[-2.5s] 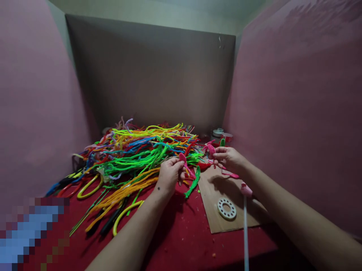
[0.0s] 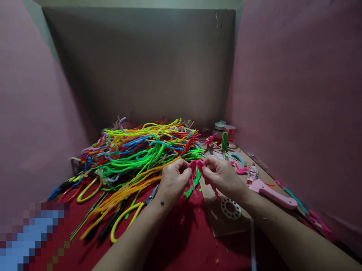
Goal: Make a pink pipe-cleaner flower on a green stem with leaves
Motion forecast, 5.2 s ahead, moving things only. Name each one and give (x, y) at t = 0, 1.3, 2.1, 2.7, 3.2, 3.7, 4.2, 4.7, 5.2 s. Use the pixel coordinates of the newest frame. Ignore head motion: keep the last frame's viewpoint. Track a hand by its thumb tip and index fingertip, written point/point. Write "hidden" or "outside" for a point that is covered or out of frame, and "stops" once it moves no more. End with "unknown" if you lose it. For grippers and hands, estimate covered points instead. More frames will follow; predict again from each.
left hand: (191, 171)/(192, 173) (197, 169)/(197, 172) (197, 168)/(195, 171) (195, 167)/(194, 169) (195, 164)/(193, 159) (193, 166)/(195, 169) stops
right hand: (203, 168)/(202, 171) (201, 167)/(201, 169) (198, 167)/(198, 166) (196, 175)/(194, 180) (199, 175)/(202, 184) (201, 175)/(201, 183) (202, 176)/(209, 185) (202, 174)/(206, 185) (202, 170)/(200, 180)

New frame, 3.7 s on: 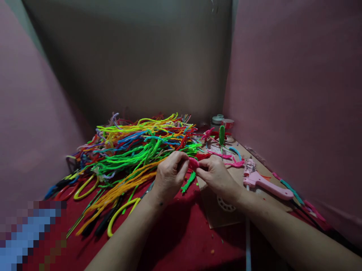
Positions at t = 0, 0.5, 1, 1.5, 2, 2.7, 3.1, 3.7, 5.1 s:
pink pipe-cleaner petal: (192, 163) (193, 164) (193, 163) (193, 161) (193, 160) (192, 160) (192, 162) (193, 163) (193, 155)
pink pipe-cleaner petal: (195, 164) (195, 165) (195, 163) (195, 162) (196, 161) (195, 161) (195, 163) (195, 164) (194, 156)
right hand: (196, 170)/(196, 178) (198, 170)/(204, 179) (197, 168)/(202, 179) (198, 165)/(196, 175) (199, 163)/(196, 170) (198, 165)/(196, 173) (195, 165)/(197, 176) (197, 168)/(198, 175) (197, 163)/(197, 161)

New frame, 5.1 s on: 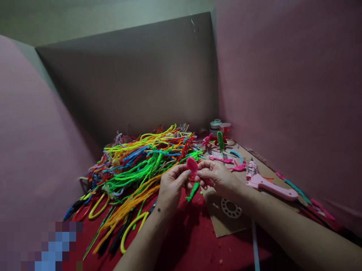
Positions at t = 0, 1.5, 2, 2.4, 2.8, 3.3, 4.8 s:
pink pipe-cleaner petal: (192, 166) (192, 173) (199, 156) (199, 156) (200, 173) (194, 170) (210, 171)
pink pipe-cleaner petal: (193, 166) (194, 174) (200, 157) (200, 156) (204, 173) (197, 168) (210, 176)
left hand: (193, 171)/(194, 169) (189, 173)/(190, 174) (189, 172)/(187, 172) (190, 185)/(192, 188) (190, 176)/(193, 176) (200, 176)/(198, 170) (209, 180)/(213, 188)
right hand: (196, 173)/(197, 170) (200, 178)/(201, 186) (203, 164)/(204, 169) (202, 164)/(202, 168) (204, 165)/(200, 165) (198, 172)/(194, 175) (224, 194)/(210, 189)

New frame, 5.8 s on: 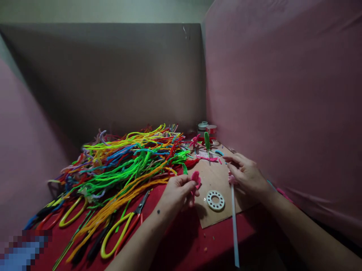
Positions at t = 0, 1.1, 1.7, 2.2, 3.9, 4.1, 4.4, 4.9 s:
pink pipe-cleaner petal: (196, 178) (208, 196) (209, 200) (189, 168) (175, 168) stops
pink hot glue gun: (232, 175) (228, 172) (231, 176) (233, 157) (202, 165) stops
left hand: (200, 183)/(198, 190) (227, 201)/(218, 212) (224, 200)/(219, 220) (198, 178)/(197, 177) (179, 170)/(175, 177) stops
right hand: (228, 165)/(221, 159) (234, 183)/(233, 161) (232, 190)/(239, 169) (225, 167)/(228, 174) (199, 173)/(188, 163) stops

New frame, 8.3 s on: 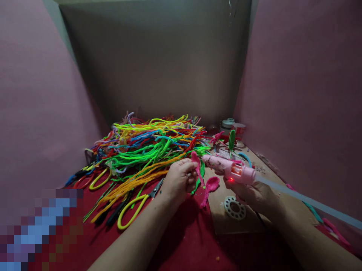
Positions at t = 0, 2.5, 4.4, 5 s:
pink hot glue gun: (232, 170) (234, 171) hidden (232, 162)

